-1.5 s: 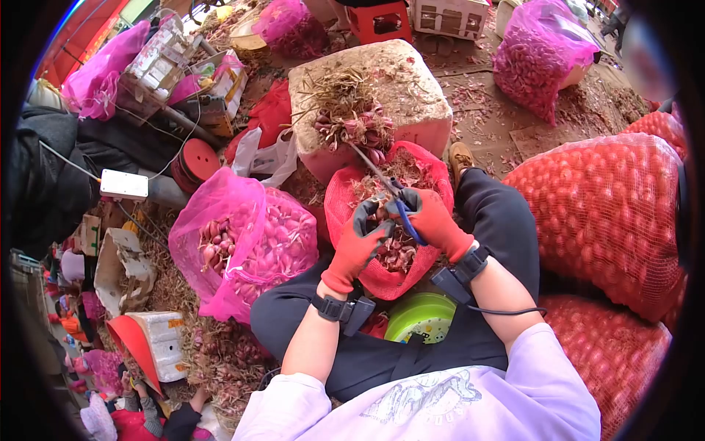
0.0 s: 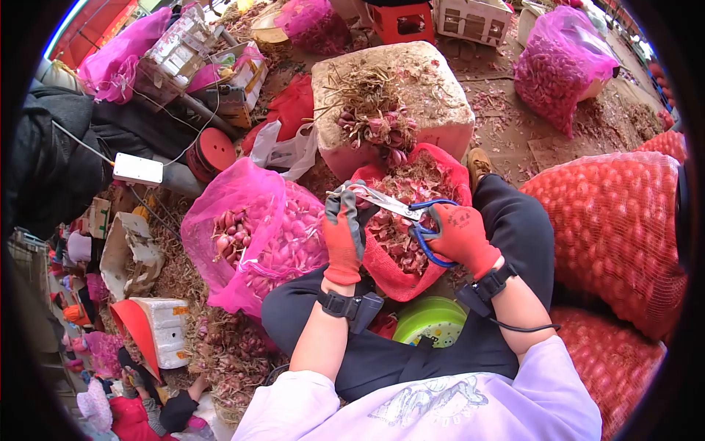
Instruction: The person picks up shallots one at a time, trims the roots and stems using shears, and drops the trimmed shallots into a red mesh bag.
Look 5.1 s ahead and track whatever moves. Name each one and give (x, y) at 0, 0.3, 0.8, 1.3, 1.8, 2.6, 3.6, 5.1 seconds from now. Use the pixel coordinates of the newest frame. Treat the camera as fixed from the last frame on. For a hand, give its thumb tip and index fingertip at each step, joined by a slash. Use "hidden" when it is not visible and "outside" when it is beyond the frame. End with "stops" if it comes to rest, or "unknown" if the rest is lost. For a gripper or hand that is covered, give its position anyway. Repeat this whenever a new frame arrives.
blue-handled shears: (405, 213) (416, 206) (408, 212) (409, 214) (412, 218) (411, 216) (456, 212) (431, 212)
purple shallot: (355, 198) (361, 198) (349, 194) (353, 193) (357, 191) (359, 192) hidden (236, 254)
left hand: (347, 194)/(355, 187) (352, 194)/(358, 186) (339, 190)/(348, 184) (339, 194)/(344, 180) (344, 196)/(347, 177) (350, 196)/(349, 181) (335, 327)/(336, 321) (248, 261)/(228, 251)
right hand: (422, 234)/(432, 215) (418, 224)/(433, 221) (416, 229)/(430, 216) (416, 232)/(434, 228) (409, 234)/(428, 235) (413, 236)/(433, 233) (447, 220)/(448, 228) (427, 224)/(426, 224)

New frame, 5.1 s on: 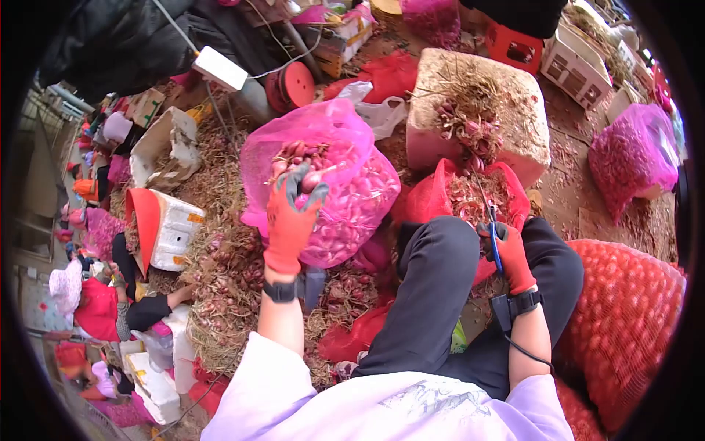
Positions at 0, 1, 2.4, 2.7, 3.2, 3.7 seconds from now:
blue-handled shears: (491, 224) (494, 216) (483, 211) (488, 210) (535, 166) (525, 154)
left hand: (319, 192)/(303, 175) (296, 207)/(266, 194) (331, 255)/(310, 234) (365, 254)/(369, 237) (380, 175)/(387, 164) (481, 143)/(455, 118)
right hand: (484, 232)/(482, 232) (486, 226)/(484, 229) (495, 227)/(506, 225) (496, 223)/(507, 222) (528, 178)/(532, 176) (520, 167)/(529, 172)

